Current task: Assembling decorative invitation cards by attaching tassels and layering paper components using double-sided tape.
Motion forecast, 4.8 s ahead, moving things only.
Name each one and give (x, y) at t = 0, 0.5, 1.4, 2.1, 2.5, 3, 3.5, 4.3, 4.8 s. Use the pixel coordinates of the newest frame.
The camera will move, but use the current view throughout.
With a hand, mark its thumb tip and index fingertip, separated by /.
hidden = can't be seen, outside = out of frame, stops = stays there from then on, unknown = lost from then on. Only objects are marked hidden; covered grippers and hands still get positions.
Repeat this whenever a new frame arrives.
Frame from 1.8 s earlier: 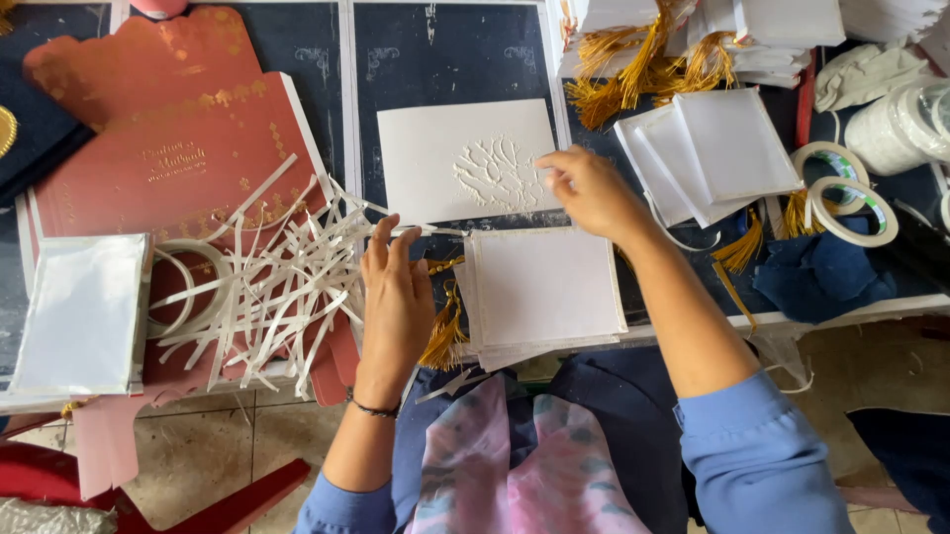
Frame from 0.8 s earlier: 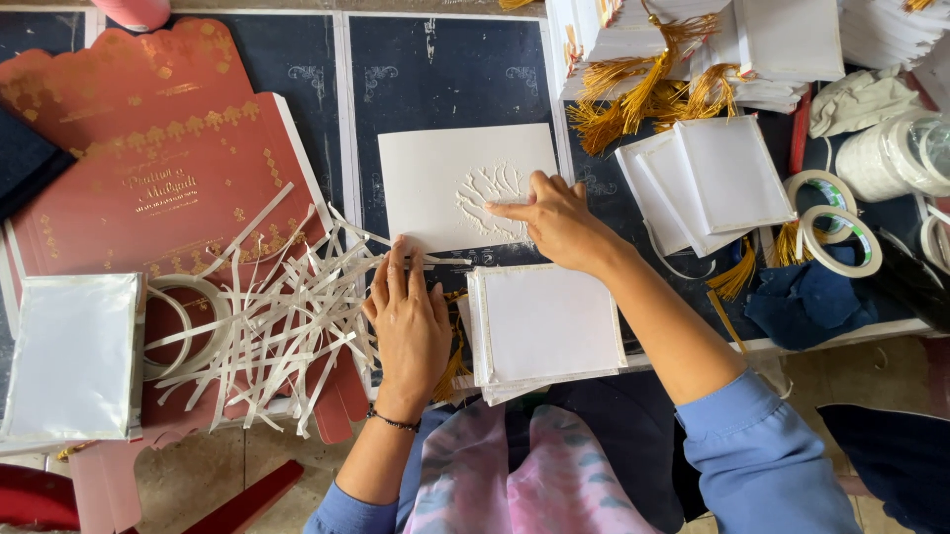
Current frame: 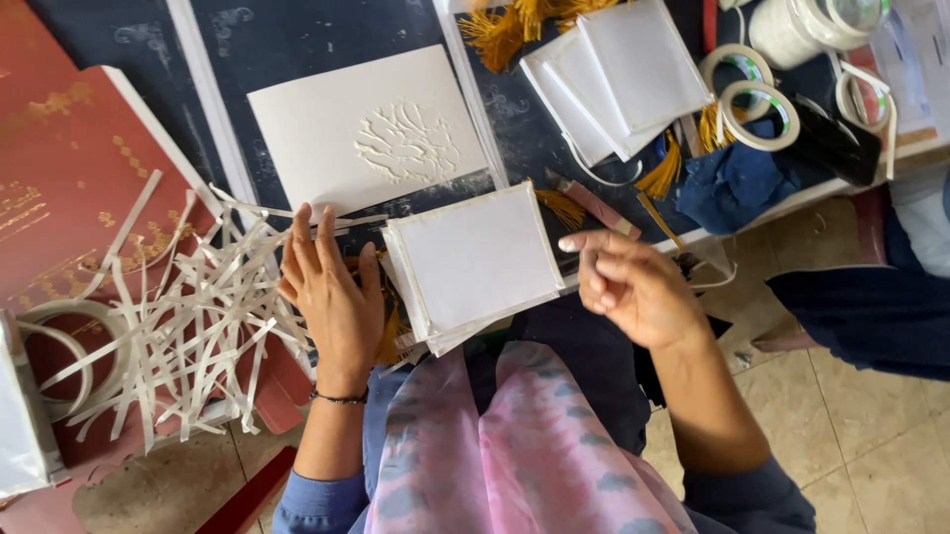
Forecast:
left hand: (368, 247)/(332, 212) (431, 280)/(428, 239) (434, 278)/(431, 240) (431, 280)/(427, 240) (419, 278)/(424, 240) stops
right hand: (602, 268)/(568, 241) (574, 324)/(564, 280) (579, 316)/(560, 280) (552, 255)/(549, 210) (454, 170)/(433, 145) (465, 164)/(435, 167) (511, 328)/(476, 302) (474, 350)/(428, 327) (487, 347)/(443, 325)

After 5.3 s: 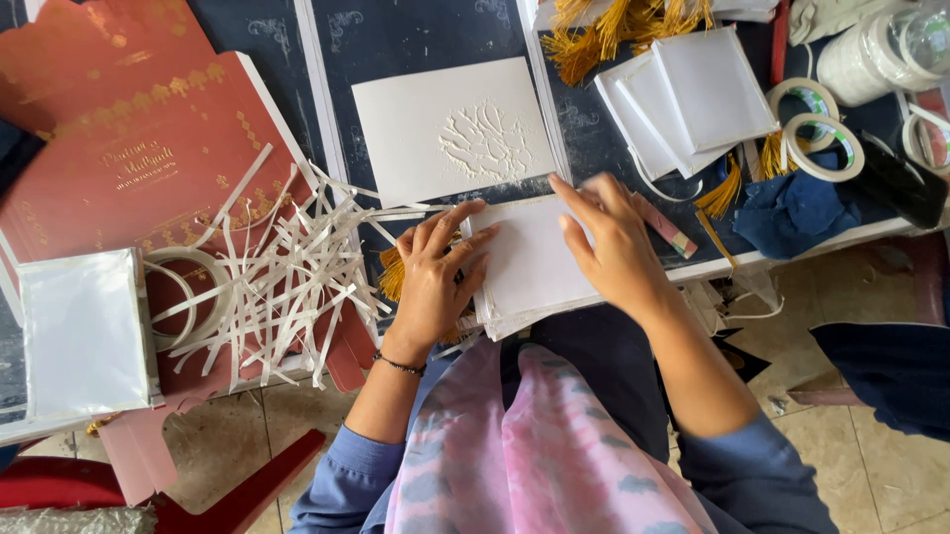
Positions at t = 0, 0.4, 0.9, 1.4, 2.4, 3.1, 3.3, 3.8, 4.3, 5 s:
right hand: (566, 220)/(548, 179) (488, 183)/(508, 158) (611, 134)/(551, 164) (549, 341)/(530, 303) (618, 321)/(605, 282) (502, 196)/(514, 171) (492, 195)/(509, 173) (649, 182)/(588, 192) (623, 330)/(618, 283) (615, 335)/(612, 284)

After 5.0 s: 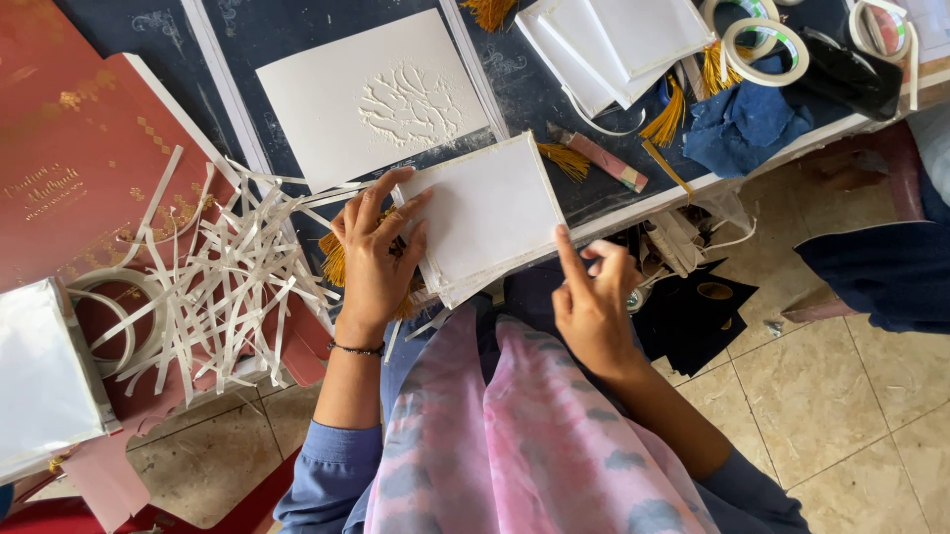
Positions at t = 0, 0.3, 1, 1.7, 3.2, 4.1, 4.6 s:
white card with gold tassel: (482, 209) (482, 209) (482, 209) (490, 201) (716, 7) (646, 20) (646, 20)
pink utility knife: (603, 159) (603, 159) (603, 159) (603, 159) (603, 159) (593, 145) (608, 210)
left hand: (420, 226)/(431, 195) (421, 225)/(432, 194) (429, 223)/(407, 179) (428, 222)/(416, 185) (419, 217)/(411, 177) (399, 210)/(400, 174) (421, 220)/(409, 174)
right hand: (573, 283)/(556, 230) (490, 307)/(453, 271) (584, 240)/(582, 200) (544, 197)/(550, 143) (736, 69)/(771, 33) (591, 160)/(597, 118) (610, 217)/(598, 193)

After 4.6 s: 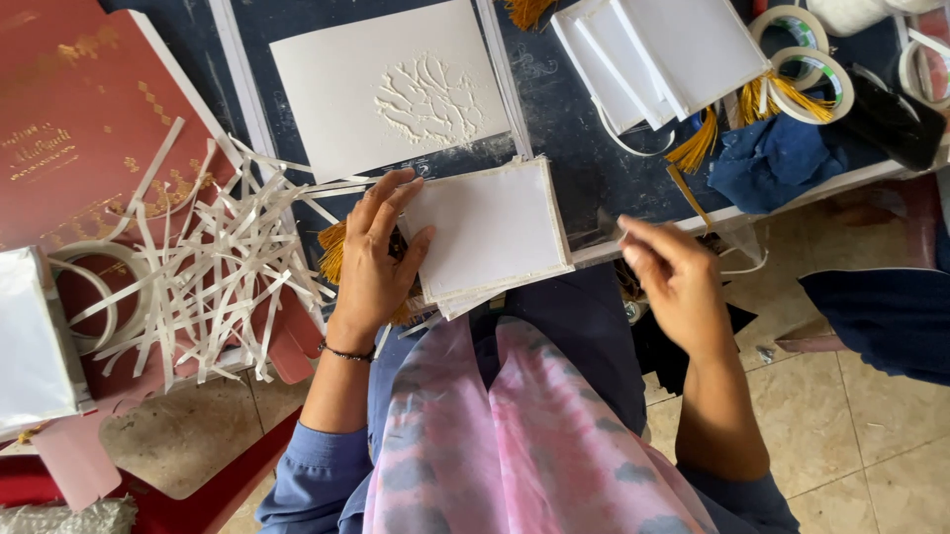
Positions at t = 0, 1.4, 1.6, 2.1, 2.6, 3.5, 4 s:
pink utility knife: (623, 240) (575, 287) (576, 286) (574, 285) (576, 288) (581, 284) (584, 284)
left hand: (428, 230)/(420, 182) (439, 236)/(438, 199) (507, 261)/(526, 246) (530, 263)/(547, 245) (531, 263)/(551, 251) (544, 280)/(548, 260) (549, 278)/(540, 278)
right hand: (625, 248)/(616, 221) (584, 303)/(561, 269) (585, 304)/(562, 269) (585, 304)/(562, 269) (585, 303)/(560, 269) (578, 293)/(567, 253) (582, 299)/(571, 262)

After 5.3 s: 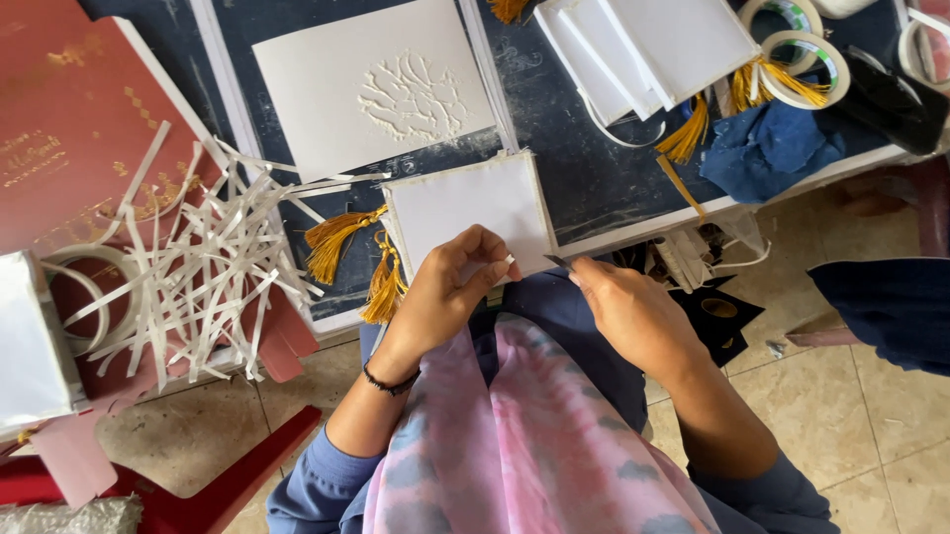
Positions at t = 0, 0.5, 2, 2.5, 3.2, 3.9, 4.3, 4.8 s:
pink utility knife: (570, 268) (576, 268) (445, 293) (468, 269) (613, 168) (623, 184) stops
white tape backing strip: (509, 263) (358, 327) (394, 328) hidden hidden hidden hidden hidden
left hand: (510, 268)/(511, 266) (322, 334)/(329, 335) (379, 347)/(375, 381) (162, 323)/(147, 327) (435, 292)/(408, 251) (392, 262)/(399, 252) (337, 223)/(339, 196) (340, 202)/(317, 169)
right hand: (583, 281)/(574, 277) (590, 284)/(579, 281) (466, 297)/(467, 300) (460, 273)/(470, 283) (586, 164)/(599, 137) (455, 136)/(472, 105) (521, 109)/(507, 101) (422, 138)/(445, 104)

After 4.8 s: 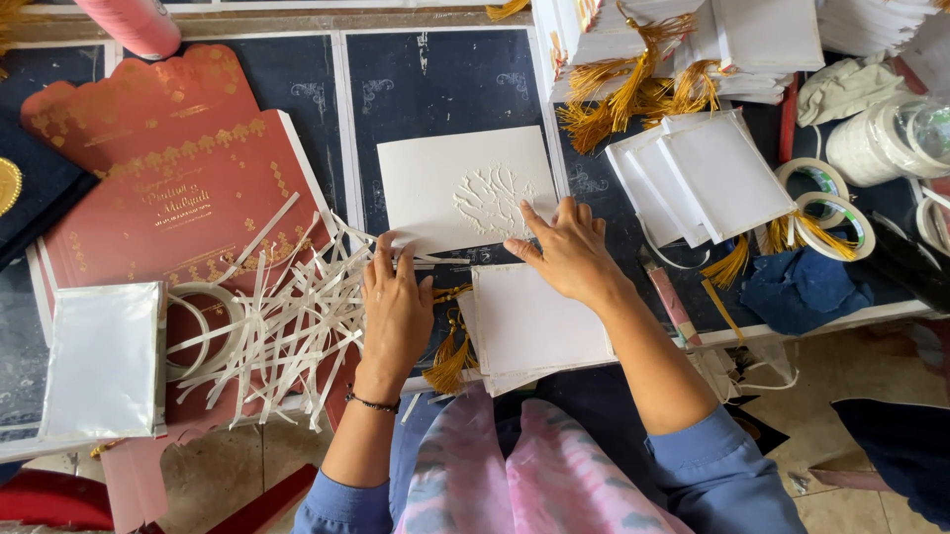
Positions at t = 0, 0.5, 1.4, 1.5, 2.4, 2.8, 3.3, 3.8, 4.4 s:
left hand: (426, 281)/(411, 251) (413, 285)/(413, 252) (410, 285)/(413, 250) (410, 287)/(413, 251) (491, 306)/(491, 265) (487, 308)/(491, 271) stops
right hand: (506, 239)/(525, 212) (490, 260)/(495, 233) (455, 246)/(459, 211) (460, 249)/(466, 213) (641, 407)/(623, 352) (612, 403)/(610, 348) (568, 405)/(567, 360) (586, 402)/(591, 355) (520, 409)/(510, 368)

